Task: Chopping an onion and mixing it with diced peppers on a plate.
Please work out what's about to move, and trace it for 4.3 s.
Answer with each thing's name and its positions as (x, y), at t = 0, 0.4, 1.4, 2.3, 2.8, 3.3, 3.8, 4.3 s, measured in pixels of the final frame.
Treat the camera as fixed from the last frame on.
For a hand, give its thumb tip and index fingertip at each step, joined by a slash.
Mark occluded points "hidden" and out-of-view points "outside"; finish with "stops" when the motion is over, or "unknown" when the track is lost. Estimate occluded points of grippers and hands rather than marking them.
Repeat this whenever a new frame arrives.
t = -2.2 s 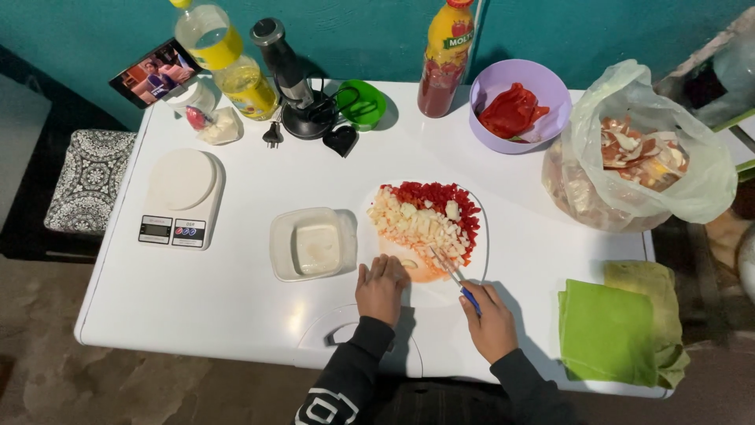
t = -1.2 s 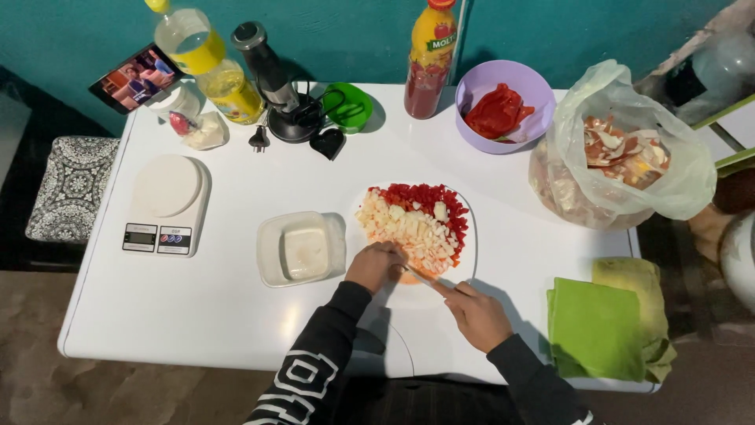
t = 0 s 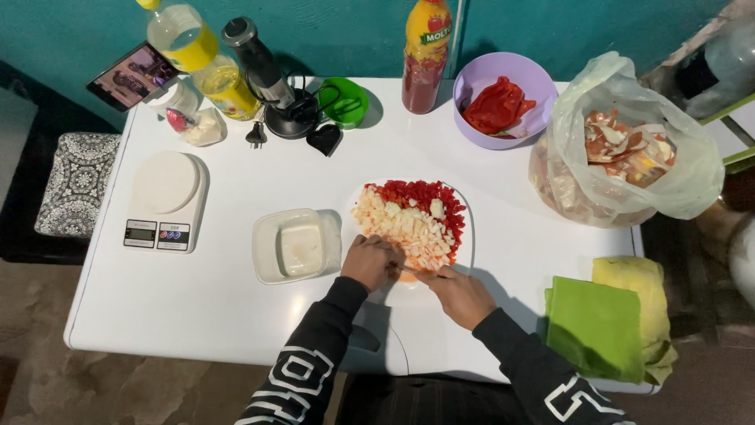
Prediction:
right hand: (439, 288)/(418, 274) (446, 294)/(423, 276) (439, 292)/(416, 272) (451, 301)/(428, 279) (439, 297)/(421, 277) (440, 301)/(418, 276) stops

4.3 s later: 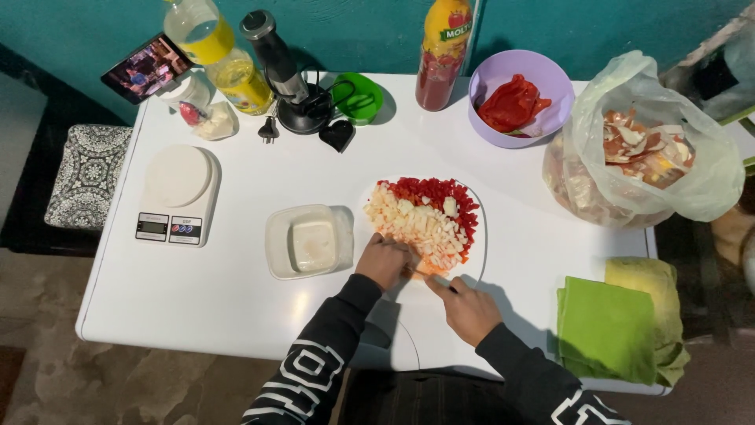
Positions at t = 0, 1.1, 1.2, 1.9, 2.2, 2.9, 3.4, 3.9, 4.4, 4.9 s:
left hand: (403, 272)/(403, 268) (409, 276)/(409, 267) (410, 276)/(407, 269) (411, 277)/(410, 269) (411, 276)/(413, 268) (406, 274)/(408, 270) (407, 272)/(406, 268) (409, 274)/(410, 270) (409, 271)/(419, 260) (408, 269)/(419, 257)

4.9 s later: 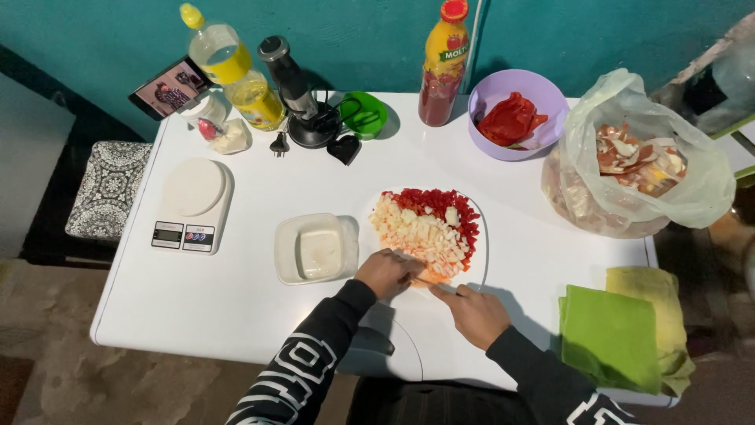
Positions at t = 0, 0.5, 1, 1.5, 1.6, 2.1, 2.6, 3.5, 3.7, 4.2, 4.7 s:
left hand: (409, 277)/(421, 266) (407, 277)/(419, 266) (408, 278)/(417, 268) (406, 279)/(409, 274) (407, 279)/(410, 272) (406, 280)/(410, 272) (407, 280)/(407, 276) (406, 283)/(415, 272) stops

